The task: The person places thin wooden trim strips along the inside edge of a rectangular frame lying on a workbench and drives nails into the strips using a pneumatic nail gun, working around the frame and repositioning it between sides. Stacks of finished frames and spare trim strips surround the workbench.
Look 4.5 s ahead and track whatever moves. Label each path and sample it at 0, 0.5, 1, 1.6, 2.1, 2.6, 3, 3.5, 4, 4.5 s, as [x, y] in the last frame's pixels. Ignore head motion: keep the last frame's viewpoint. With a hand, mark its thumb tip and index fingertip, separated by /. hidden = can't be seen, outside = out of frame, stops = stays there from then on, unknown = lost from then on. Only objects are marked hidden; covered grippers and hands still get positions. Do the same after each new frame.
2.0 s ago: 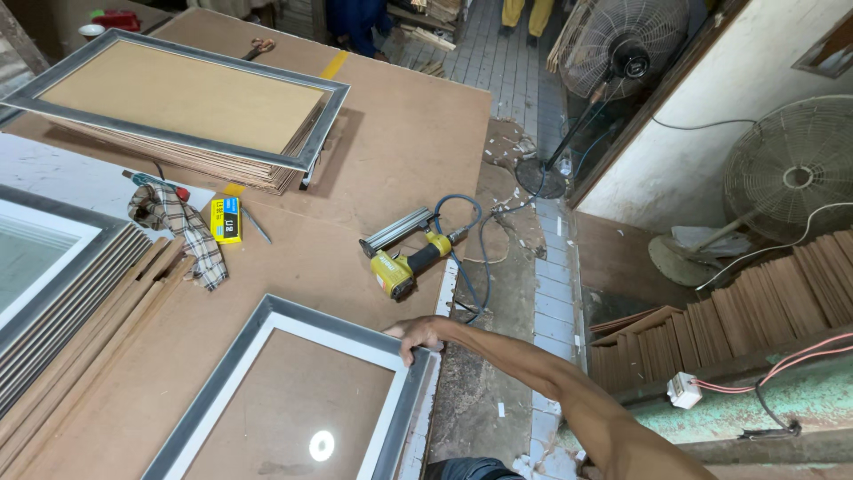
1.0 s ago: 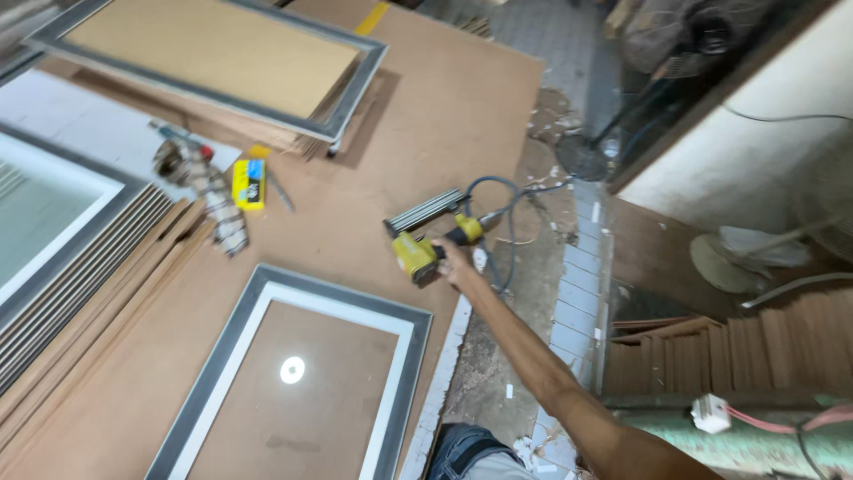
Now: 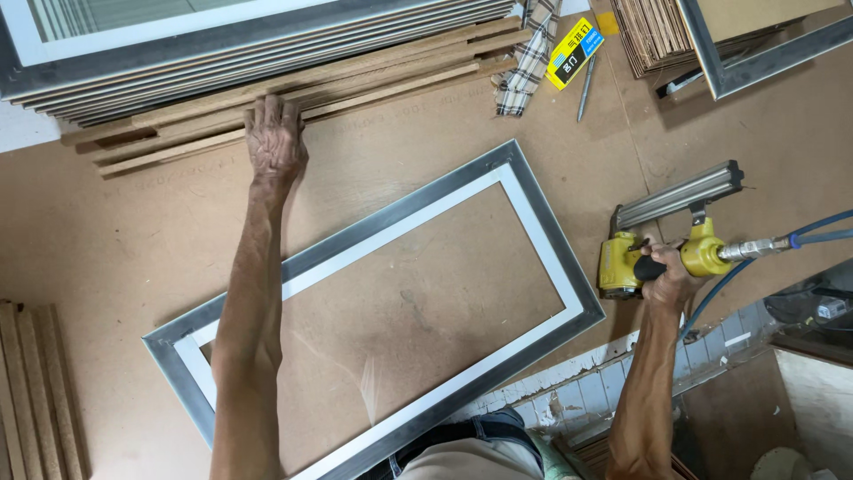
yellow pneumatic nail gun: [662, 243] [657, 236] [663, 237] [660, 234] [651, 239] [664, 240] [666, 245] [642, 238] [540, 230] [547, 236]
long wooden trim strip: [293, 121] [327, 226] [332, 248] [345, 247] [360, 214] [347, 253] [349, 254] stops
left hand: [303, 112]/[298, 101] [320, 227]/[319, 218] [343, 245]/[342, 236] [352, 249]/[352, 239] [363, 215]/[360, 208] [382, 243]/[380, 228] [436, 224]/[433, 214] [437, 222]/[436, 216] stops
right hand: [660, 249]/[680, 240] [649, 241]/[670, 228] [656, 242]/[673, 231] [661, 242]/[683, 225] [654, 226]/[657, 229] [658, 247]/[677, 234] [655, 254]/[668, 249] [636, 254]/[645, 248] [547, 248]/[552, 245] [551, 255]/[559, 255]

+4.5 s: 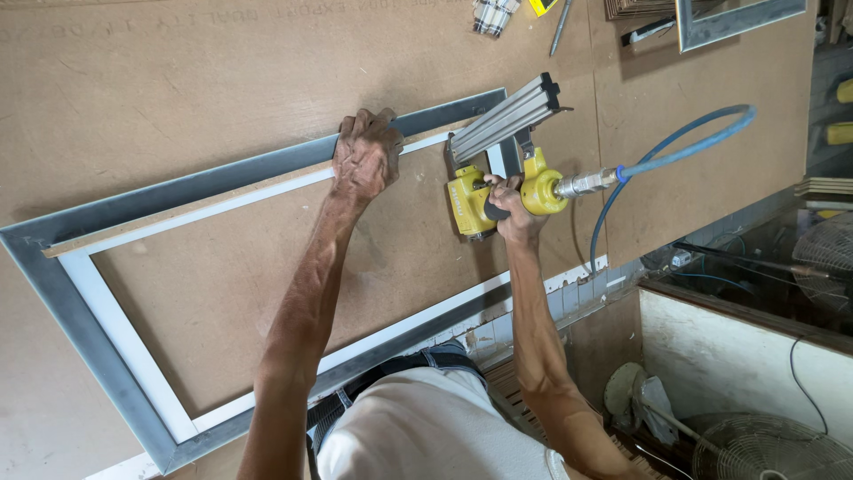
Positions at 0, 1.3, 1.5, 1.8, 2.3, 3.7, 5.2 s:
yellow pneumatic nail gun: [504, 173] [411, 194] [396, 205] [308, 222] [291, 237] [327, 203] [262, 201]
long wooden trim strip: [283, 184] [283, 174] [279, 174] [269, 181] [277, 174] [265, 171] [265, 171]
short wooden trim strip: hidden hidden hidden hidden outside outside [99, 342]
left hand: [395, 148]/[394, 142] [312, 162]/[314, 153] [283, 179]/[280, 159] [160, 207]/[164, 188] [193, 211]/[195, 187] outside [147, 325]/[134, 322]
right hand: [502, 194]/[510, 194] [413, 219]/[419, 214] [392, 228]/[398, 228] [310, 248]/[317, 235] [294, 264]/[297, 251] [338, 220]/[341, 210] [297, 227]/[299, 221]

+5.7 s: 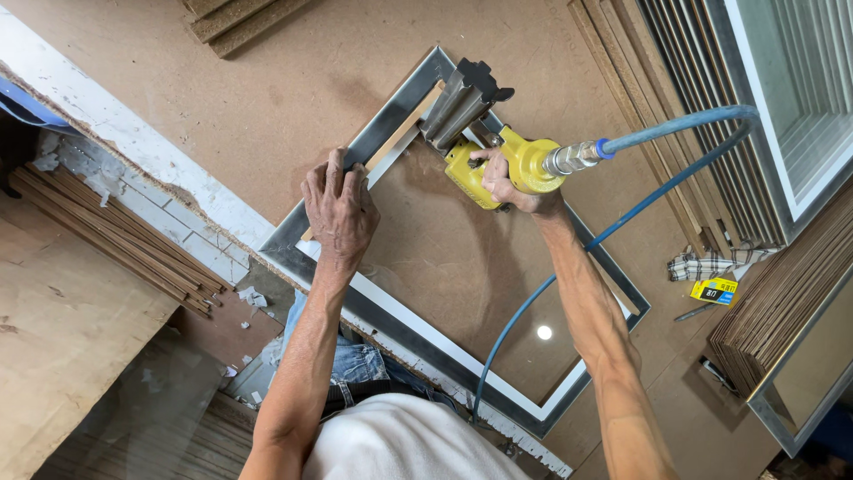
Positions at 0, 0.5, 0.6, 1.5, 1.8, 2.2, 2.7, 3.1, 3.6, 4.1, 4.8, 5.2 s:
gray rectangular frame with glass and white border: [453, 247] [453, 247] [453, 247] [453, 247] [453, 247] [469, 259] [433, 225] [479, 265] [529, 308] [506, 295] [442, 273] [442, 273]
yellow pneumatic nail gun: [490, 144] [493, 143] [491, 149] [420, 221] [424, 222] [529, 302] [590, 453] [577, 435] [575, 445] [582, 454] [584, 435] [584, 437]
short wooden trim strip: [372, 161] [373, 162] [375, 160] [388, 150] [390, 148] [601, 383] stops
long wooden trim strip: hidden hidden hidden hidden hidden hidden hidden hidden hidden hidden [635, 144] [585, 169]
left hand: [357, 183]/[358, 170] [358, 184]/[359, 172] [360, 183]/[360, 169] [337, 216]/[327, 201] [337, 214]/[328, 201] [335, 197]/[336, 176] [308, 118]/[311, 57] [594, 145]/[636, 128] [573, 310]/[583, 333] [543, 216]/[563, 208] [625, 160]/[645, 148] [585, 165]/[593, 155]
right hand: [493, 186]/[504, 185] [495, 183]/[503, 184] [494, 191]/[503, 192] [425, 256]/[434, 260] [431, 259]/[439, 261] [522, 329]/[526, 327] [578, 452]/[588, 453] [559, 434]/[568, 432] [560, 434]/[567, 438] [567, 444]/[580, 446] stops

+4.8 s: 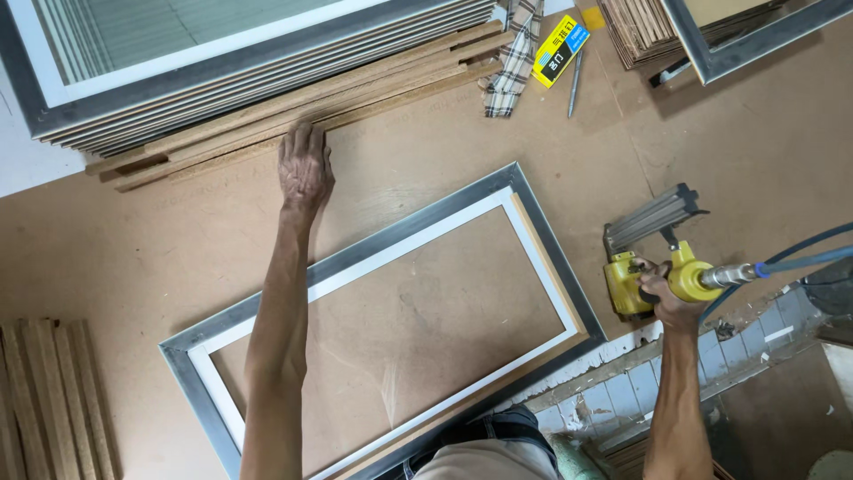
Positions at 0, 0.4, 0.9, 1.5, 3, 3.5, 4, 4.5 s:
yellow pneumatic nail gun: [653, 260] [657, 260] [659, 253] [664, 254] [537, 238] [468, 272] [460, 270] [418, 293]
long wooden trim strip: [313, 128] [334, 174] [329, 284] [344, 273] [347, 277] [343, 274] [347, 269] [344, 266]
left hand: [329, 139]/[321, 118] [329, 174]/[321, 163] [329, 282]/[330, 269] [347, 274]/[346, 261] [417, 242]/[416, 238] [387, 252]/[387, 243] [375, 255]/[377, 249] [329, 276]/[326, 265]
right hand: [651, 277]/[662, 272] [653, 276]/[663, 272] [655, 267]/[663, 264] [659, 266]/[666, 261] [541, 255]/[547, 258] [471, 295]/[476, 293] [465, 294]/[467, 284] [422, 315]/[425, 306]

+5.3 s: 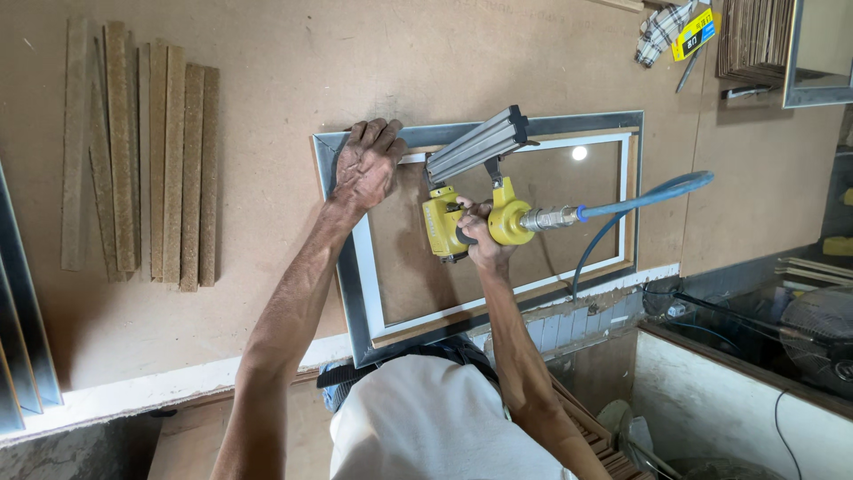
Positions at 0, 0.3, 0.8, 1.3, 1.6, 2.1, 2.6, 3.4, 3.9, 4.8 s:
yellow pneumatic nail gun: [477, 197] [482, 202] [477, 198] [465, 196] [465, 198] [493, 200] [507, 214] [526, 231] [445, 210] [428, 219]
short wooden trim strip: hidden hidden hidden hidden hidden hidden [157, 165] [327, 221] [340, 218] [344, 220]
left hand: [402, 161]/[399, 145] [391, 153]/[398, 140] [393, 154]/[398, 141] [406, 159]/[401, 140] [405, 161]/[400, 142] [315, 144]/[311, 126] [177, 170]/[157, 147] [329, 220]/[321, 207] [344, 223]/[336, 216] [351, 219]/[338, 215]
right hand: [471, 222]/[480, 213] [478, 225]/[488, 214] [466, 219]/[478, 206] [459, 220]/[466, 211] [460, 221]/[466, 215] [494, 217]/[505, 201] [491, 199]/[498, 186] [471, 206]/[476, 205] [445, 167]/[452, 163] [444, 172]/[446, 168]

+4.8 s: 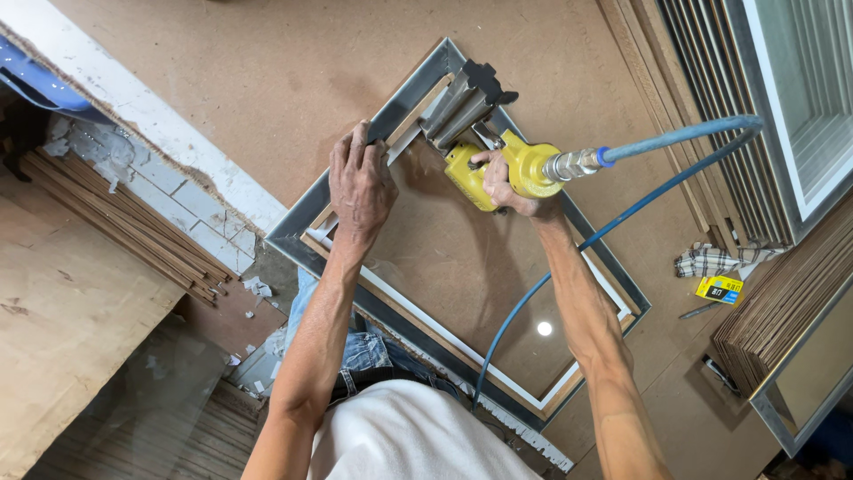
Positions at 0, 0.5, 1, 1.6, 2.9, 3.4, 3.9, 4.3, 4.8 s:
gray rectangular frame with glass and white border: [460, 237] [460, 237] [460, 237] [478, 254] hidden hidden hidden hidden hidden
yellow pneumatic nail gun: [490, 147] [420, 213] [425, 210] [591, 368] hidden hidden [617, 419] stops
short wooden trim strip: [378, 152] [379, 152] [382, 149] [356, 130] [356, 130] [356, 130] hidden hidden hidden
left hand: [385, 155]/[380, 141] [342, 203]/[333, 188] [353, 203]/[336, 186] [331, 166]/[315, 128] unknown
right hand: [492, 189]/[497, 187] [426, 250]/[438, 256] [432, 251]/[440, 253] [592, 385]/[591, 384] outside unknown

